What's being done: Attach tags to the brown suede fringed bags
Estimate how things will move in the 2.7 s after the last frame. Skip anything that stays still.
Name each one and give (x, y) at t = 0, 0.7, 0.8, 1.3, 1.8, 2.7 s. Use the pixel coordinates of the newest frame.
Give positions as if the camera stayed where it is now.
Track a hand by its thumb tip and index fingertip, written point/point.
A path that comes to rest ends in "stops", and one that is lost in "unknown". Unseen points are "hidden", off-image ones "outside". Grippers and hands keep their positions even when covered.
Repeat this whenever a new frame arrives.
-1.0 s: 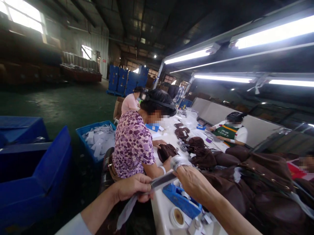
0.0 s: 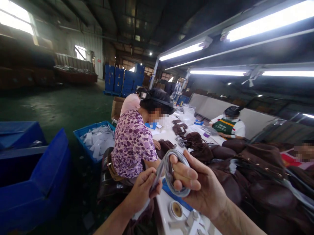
coiled strap in translucent wrap: (175, 172) (183, 161) (185, 161) (185, 142) (174, 187) (185, 185)
left hand: (157, 173)/(158, 182) (157, 171)/(158, 164) (151, 165)/(157, 169) (153, 183)/(153, 191) (150, 192)/(147, 205) (171, 187)/(170, 194)
right hand: (184, 152)/(176, 160) (194, 149)/(185, 144) (198, 149)/(185, 143) (191, 141)/(181, 130) (168, 205)/(173, 200) (194, 168)/(183, 179)

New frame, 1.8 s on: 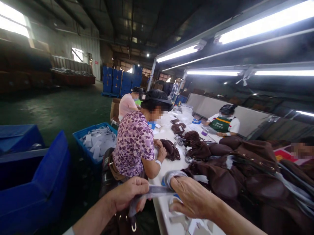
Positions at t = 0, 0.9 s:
coiled strap in translucent wrap: (173, 181) (182, 177)
left hand: (151, 185)/(148, 198) (170, 180)/(169, 186)
right hand: (168, 197)/(173, 193) (190, 160)/(180, 170)

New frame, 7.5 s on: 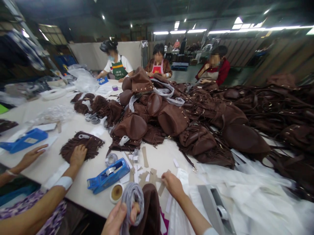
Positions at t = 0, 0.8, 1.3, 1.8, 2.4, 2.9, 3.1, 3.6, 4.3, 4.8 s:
coiled strap in translucent wrap: (151, 215) (140, 200) (143, 202) (148, 205) (151, 209) (157, 220) (160, 227) outside outside outside
cardboard band strip: (160, 181) (171, 173) (171, 217) (168, 218) (161, 213) (158, 221) (163, 229) (163, 234) outside outside
right hand: (163, 179)/(162, 180) (178, 179)/(179, 184) (187, 223)/outside (178, 218)/(182, 230) (169, 215)/(171, 224) outside/(167, 225) unknown

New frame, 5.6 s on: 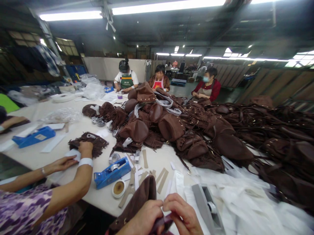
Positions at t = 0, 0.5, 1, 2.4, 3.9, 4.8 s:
coiled strap in translucent wrap: (162, 223) (157, 225) (157, 222) (172, 215) (178, 202) (178, 205)
cardboard band strip: (166, 211) (165, 214) (164, 215) (170, 202) (175, 197) (175, 200)
left hand: (167, 212)/(166, 222) (160, 211)/(162, 211) (159, 208)/(160, 209) (172, 195)/(170, 209) (180, 199)/(175, 203) (180, 203)/(178, 203)
right hand: (170, 211)/(164, 215) (171, 215)/(162, 219) (170, 219)/(161, 219) unknown

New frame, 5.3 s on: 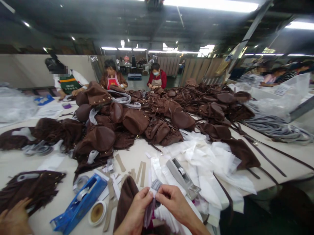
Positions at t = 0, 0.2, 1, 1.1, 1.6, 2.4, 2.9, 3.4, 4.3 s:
coiled strap in translucent wrap: (155, 194) (153, 194) (151, 193) (152, 194) (152, 194) (157, 195) (160, 198) (157, 196) (155, 180)
brown suede fringed bag: (127, 199) (127, 199) (127, 199) (127, 199) (127, 199) (127, 199) (127, 199) (127, 199) (134, 212)
cardboard band strip: (153, 192) (151, 192) (150, 193) (151, 194) (151, 194) (154, 199) (156, 203) (155, 198) (156, 182)
left hand: (156, 191)/(157, 193) (154, 191)/(155, 193) (152, 190)/(154, 187) (152, 191)/(156, 189) (154, 192)/(155, 193) (158, 201)/(155, 200) (160, 208)/(153, 200) (158, 202)/(155, 202) (130, 193)/(133, 180)
right hand: (155, 195)/(160, 203) (153, 193)/(159, 203) (156, 195)/(156, 195) (158, 195)/(157, 189) (158, 194)/(158, 189) (158, 200)/(159, 213) (162, 204)/(161, 210) (160, 197)/(161, 205) (160, 176)/(155, 184)

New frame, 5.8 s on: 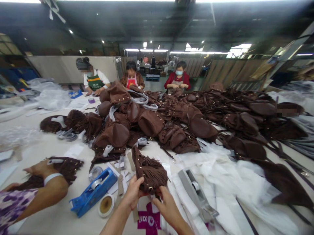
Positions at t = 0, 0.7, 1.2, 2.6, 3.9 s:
brown suede fringed bag: (149, 172) (147, 174) (144, 171) hidden (134, 178)
white translucent sleeve: (169, 183) (169, 183) (173, 192) (168, 198) (165, 223)
left hand: (146, 177)/(146, 175) (151, 199)/(149, 209) (147, 189)/(147, 198) unknown

